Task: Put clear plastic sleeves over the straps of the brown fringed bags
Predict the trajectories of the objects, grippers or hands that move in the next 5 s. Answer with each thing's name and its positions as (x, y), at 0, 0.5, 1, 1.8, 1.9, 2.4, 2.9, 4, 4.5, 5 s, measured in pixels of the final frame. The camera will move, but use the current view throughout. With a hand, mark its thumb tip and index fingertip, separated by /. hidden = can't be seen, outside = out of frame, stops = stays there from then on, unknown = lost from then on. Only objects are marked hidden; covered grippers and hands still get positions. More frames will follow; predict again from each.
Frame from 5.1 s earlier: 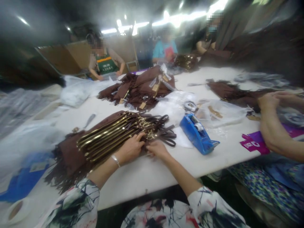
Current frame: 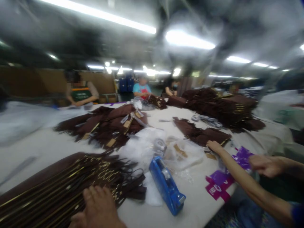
right hand: (77, 218)/(84, 195) (129, 206)/(126, 194) (127, 206)/(122, 197) (128, 165)/(127, 167) (127, 160)/(127, 161) (123, 170)/(122, 171) (106, 168)/(111, 165) (119, 197)/(118, 193) (151, 184)/(146, 185) (164, 207)/(158, 202)

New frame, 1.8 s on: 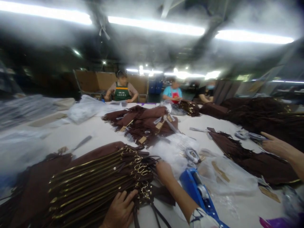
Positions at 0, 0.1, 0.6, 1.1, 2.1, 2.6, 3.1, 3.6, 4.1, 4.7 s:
brown wrist strap with gold clasp: hidden hidden hidden hidden hidden hidden (204, 184) (212, 204) (201, 205) (188, 205)
left hand: (135, 208)/(135, 207) (134, 207)/(135, 205) (129, 201)/(133, 192) (124, 190)/(127, 178) unknown
right hand: (160, 167)/(158, 168) (160, 161)/(159, 163) (156, 169)/(155, 171) (147, 163)/(149, 161) (151, 194)/(150, 190) (191, 197)/(184, 195) outside/(204, 221) (191, 221)/(187, 218) unknown

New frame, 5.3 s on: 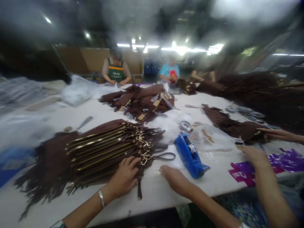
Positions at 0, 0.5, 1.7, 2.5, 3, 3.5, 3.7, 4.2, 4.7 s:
stack of brown fringed bags with gold zippers: (107, 151) (107, 151) (107, 151) (107, 151) (107, 151) (107, 151) (107, 151) (109, 155) (109, 164)
brown wrist strap with gold clasp: (161, 171) (155, 179) (151, 177) (164, 194) (173, 196) (167, 171) stops
left hand: (137, 178)/(140, 173) (153, 178)/(152, 184) (145, 175)/(144, 182) (142, 171)/(143, 169) (141, 173)/(143, 170) (123, 162)/(128, 159) (115, 139)/(114, 130) (114, 138)/(114, 135) (113, 151)/(112, 148)
right hand: (165, 173)/(163, 175) (156, 180)/(155, 188) (152, 180)/(149, 175) (147, 170)/(146, 165) (155, 176)/(149, 167) (150, 186)/(142, 181) (126, 193)/(127, 190) (123, 169)/(124, 173) (127, 173)/(129, 176)

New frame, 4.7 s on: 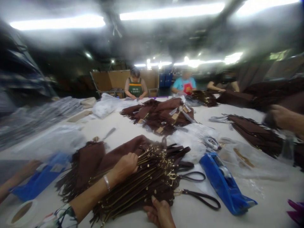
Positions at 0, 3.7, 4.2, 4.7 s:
stack of brown fringed bags with gold zippers: (138, 181) (132, 170) (132, 169) (141, 170)
right hand: (151, 193)/(151, 196) (142, 150)/(140, 150) (142, 155)/(140, 151) (151, 153)/(153, 146)

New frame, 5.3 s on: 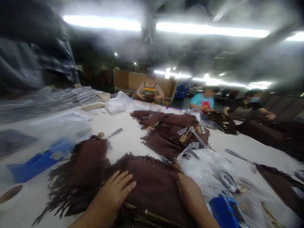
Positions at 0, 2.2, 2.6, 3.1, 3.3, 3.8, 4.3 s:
stack of brown fringed bags with gold zippers: (150, 190) (62, 157) (62, 157) (62, 157) (62, 157) (62, 157) (144, 219)
brown fringed bag: (86, 168) (87, 159) (80, 158) (82, 158) (83, 158) (85, 159) hidden
brown fringed bag with paper tag: hidden (146, 123) (111, 117) (81, 158) (89, 151) (87, 149) (89, 151)
left hand: (116, 194)/(138, 183) (96, 158)/(102, 146) (85, 153)/(95, 146) (52, 159)/(49, 156) (74, 161)/(78, 151) (93, 157)/(94, 153) (133, 213)/(141, 200)
right hand: (181, 181)/(178, 183) (146, 115)/(147, 116) (113, 108)/(115, 110) (88, 140)/(91, 140) (110, 138)/(109, 139) (186, 171)/(186, 173) (162, 212)/(158, 194)

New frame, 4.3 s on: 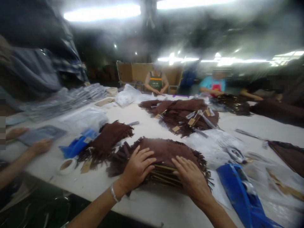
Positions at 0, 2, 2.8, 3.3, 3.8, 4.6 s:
stack of brown fringed bags with gold zippers: (164, 161) (177, 162) (158, 162) (148, 160) (143, 155) (143, 155)
left hand: (155, 167)/(159, 160) (161, 174)/(160, 157) (146, 168)/(148, 155) unknown
right hand: (176, 171)/(171, 159) (237, 212)/(229, 207) unknown

